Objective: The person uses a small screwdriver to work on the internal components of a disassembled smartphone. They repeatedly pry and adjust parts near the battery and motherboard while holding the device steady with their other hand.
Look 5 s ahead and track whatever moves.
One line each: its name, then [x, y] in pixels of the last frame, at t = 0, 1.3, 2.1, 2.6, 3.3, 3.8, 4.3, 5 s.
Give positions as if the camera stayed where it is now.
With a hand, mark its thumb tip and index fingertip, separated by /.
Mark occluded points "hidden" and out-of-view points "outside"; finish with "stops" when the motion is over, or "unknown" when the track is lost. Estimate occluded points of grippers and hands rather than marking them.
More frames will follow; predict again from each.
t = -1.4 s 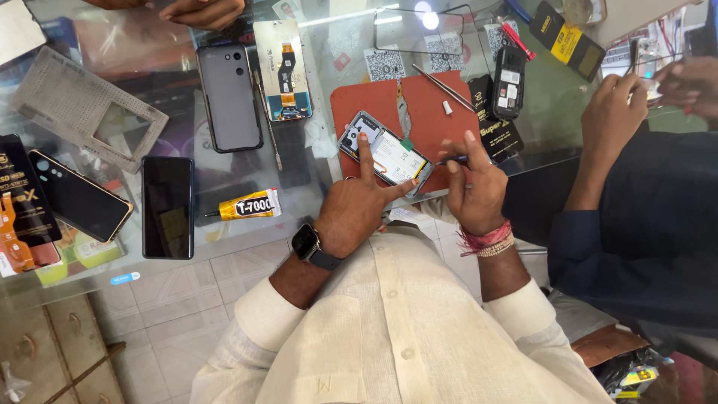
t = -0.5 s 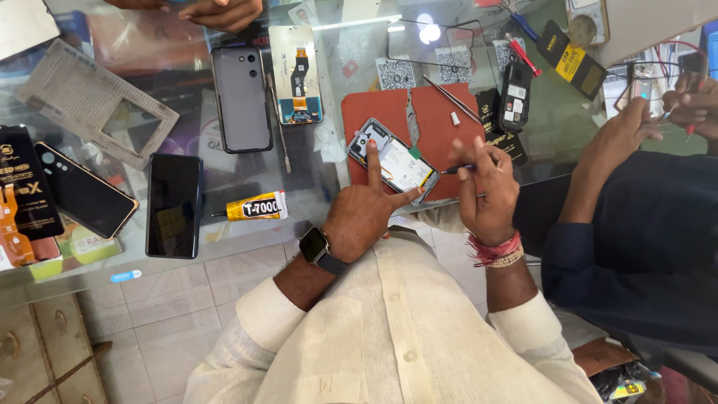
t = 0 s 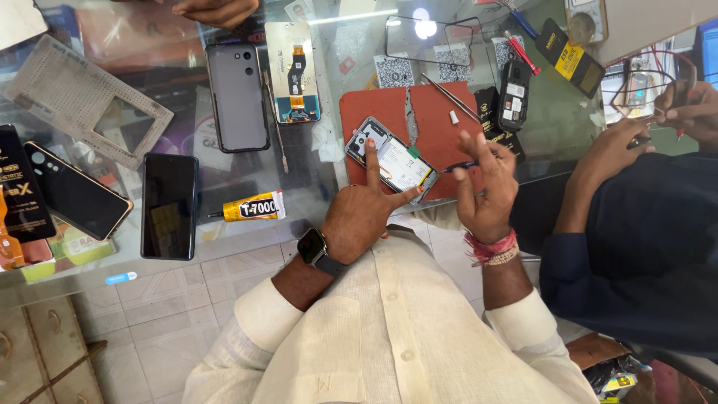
opened smartphone with exposed battery: [393, 160] [393, 160] [393, 160] [384, 162] [391, 144] [400, 142] [388, 149] [388, 148]
small dark blue screwdriver: [468, 165] [465, 174] [468, 175] [415, 198] [420, 201] [446, 188] [425, 184] [418, 179]
left hand: [379, 229]/[420, 187] [374, 230]/[415, 191] [374, 236]/[416, 192] [363, 211]/[381, 144] [371, 146]/[377, 120] [387, 134]/[383, 101] [373, 130]/[369, 110] [371, 122]/[370, 107]
right hand: [458, 167]/[477, 137] [444, 172]/[465, 149] [453, 172]/[465, 152] [401, 206]/[411, 170] [412, 181]/[409, 163] [422, 170]/[426, 160] [405, 172]/[409, 158] [403, 168]/[403, 152]

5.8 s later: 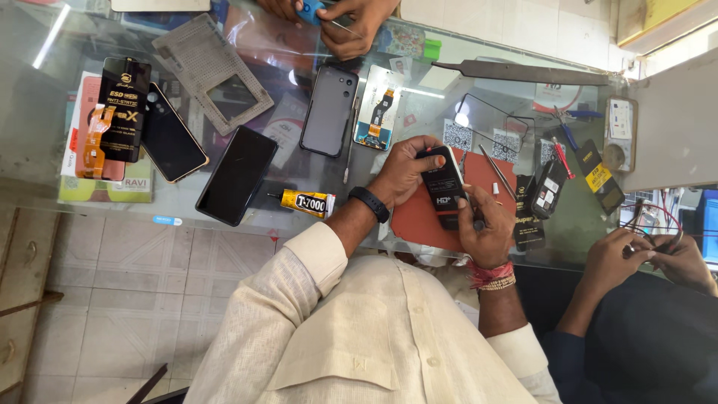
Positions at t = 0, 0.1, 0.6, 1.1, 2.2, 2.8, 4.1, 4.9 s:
small dark blue screwdriver: [475, 212] [473, 213] [476, 212] [477, 211] [476, 210] [475, 211] [495, 226] [508, 235]
left hand: [449, 154]/[450, 140] [449, 155]/[450, 142] [449, 155]/[449, 143] [450, 155]/[449, 143] [450, 154]/[450, 144] [450, 154]/[451, 143] [449, 156]/[456, 142] [440, 167]/[435, 165]
right hand: [462, 199]/[469, 183] [462, 199]/[469, 184] [464, 198]/[469, 183] [465, 198]/[470, 183] [465, 198]/[471, 184] [464, 198]/[470, 184] [470, 217]/[470, 213] [476, 233]/[478, 212]

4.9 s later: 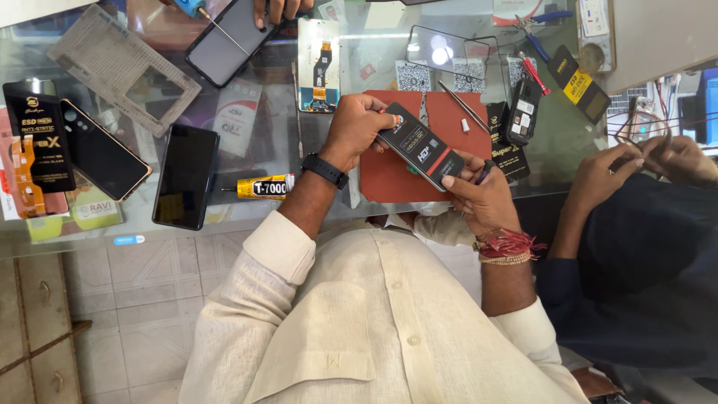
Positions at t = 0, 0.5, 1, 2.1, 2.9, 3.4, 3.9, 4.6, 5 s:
opened smartphone with exposed battery: [421, 147] [420, 150] [418, 151] [428, 163] [428, 164] [428, 163] [427, 157] [412, 182] [391, 204]
small dark blue screwdriver: [482, 174] [481, 173] [484, 174] [497, 183] [498, 185] [497, 184] [475, 197] [456, 219] [438, 219]
left hand: [397, 117]/[392, 116] [400, 120]/[391, 116] [389, 119]/[396, 123] [395, 127]/[406, 124] [395, 140]/[404, 123] [395, 144]/[405, 120] [387, 141]/[395, 135] [376, 158]/[374, 149] [361, 169]/[373, 158]
right hand: [447, 180]/[447, 157] [448, 180]/[442, 161] [455, 181]/[445, 163] [469, 186]/[459, 169] [466, 187]/[461, 169] [463, 186]/[460, 164] [461, 183]/[467, 175] [440, 205]/[453, 204] [429, 206]/[439, 194]

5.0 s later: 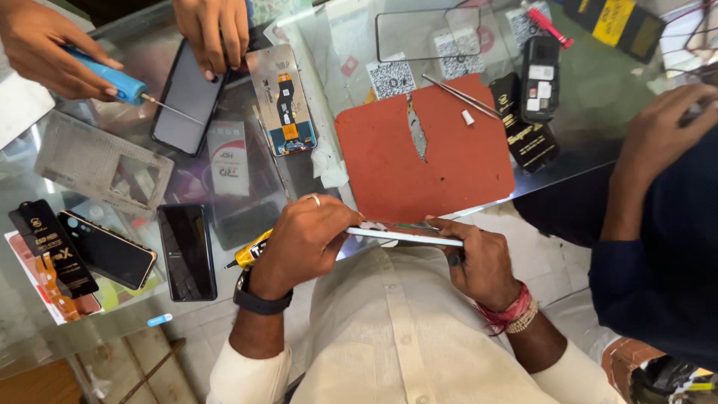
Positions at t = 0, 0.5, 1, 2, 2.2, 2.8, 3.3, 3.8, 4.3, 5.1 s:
opened smartphone with exposed battery: [404, 233] [413, 199] [406, 193] stops
small dark blue screwdriver: [454, 257] [465, 232] [459, 237] [512, 194] [524, 185] [464, 148] [464, 148] [522, 194] [522, 191] [516, 193]
left hand: [350, 232]/[358, 222] [359, 196]/[369, 189] [366, 203]/[375, 188] [446, 257]/[468, 211] [441, 266]/[465, 214] [426, 242]/[452, 215] [425, 244]/[451, 216] [435, 258]/[452, 221] [428, 249]/[455, 215] [437, 246]/[455, 219]
right hand: [443, 241]/[450, 230] [466, 214]/[463, 204] [446, 228]/[450, 202] [481, 225]/[491, 190] [506, 194]/[502, 176] [456, 150]/[484, 116] [455, 149]/[486, 117] [516, 195]/[558, 165] [516, 192]/[556, 161] [511, 193]/[547, 164]

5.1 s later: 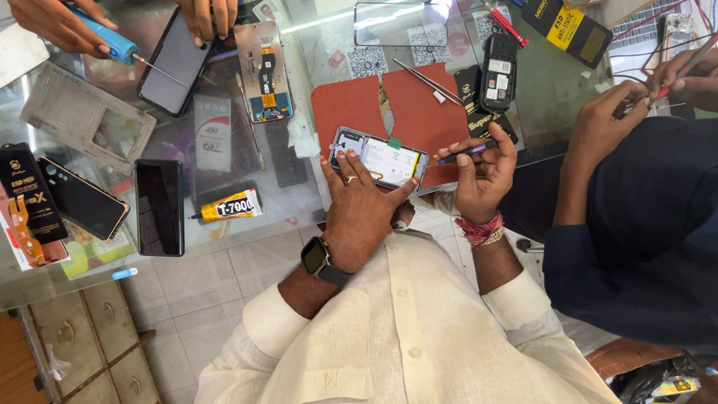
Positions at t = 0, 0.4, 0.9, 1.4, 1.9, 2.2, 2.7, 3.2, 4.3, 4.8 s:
small dark blue screwdriver: [466, 153] [453, 163] [436, 166] [444, 164] [435, 166] [441, 156] [432, 156] [430, 161] hidden [429, 153]
left hand: [396, 201]/[414, 178] [393, 202]/[412, 178] [389, 198]/[413, 175] [383, 196]/[409, 174] [403, 186]/[377, 159] [398, 189]/[397, 170] [389, 190]/[398, 173] [395, 183]/[386, 160] [390, 210]/[403, 171] [402, 181]/[376, 153]
right hand: [462, 153]/[492, 125] [440, 162]/[462, 139] [426, 166]/[434, 146] [420, 169]/[439, 141] [433, 164]/[429, 144] [439, 159]/[443, 139] [423, 159]/[433, 133] [412, 161]/[421, 139] [420, 159]/[421, 138] [420, 159]/[435, 141]

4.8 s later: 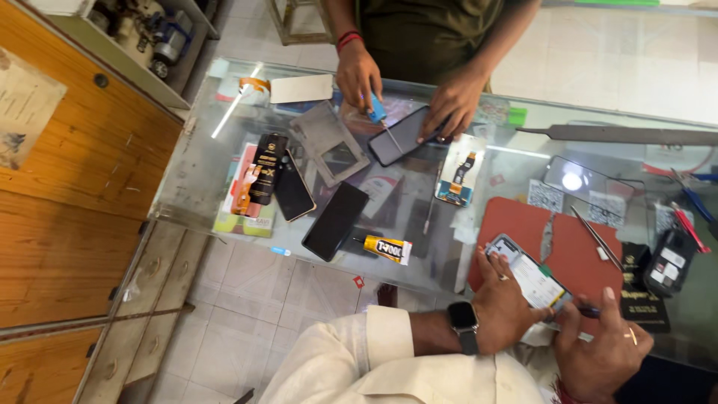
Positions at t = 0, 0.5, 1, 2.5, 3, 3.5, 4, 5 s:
small dark blue screwdriver: [590, 310] [608, 307] [610, 277] [607, 264] [605, 271] [599, 259] [606, 265] [557, 268]
left hand: [546, 319]/[525, 280] [535, 319]/[540, 305] [545, 319]/[532, 284] [543, 320]/[545, 296] [522, 316]/[556, 311] [521, 316]/[559, 312] [521, 317]/[558, 312] [499, 301]/[504, 264]
right hand: [575, 310]/[604, 302] [587, 291]/[639, 290] [589, 278]/[646, 268] [584, 260]/[642, 247] [585, 268]/[636, 257] [577, 257]/[624, 242] [584, 262]/[639, 251] [538, 267]/[583, 249]

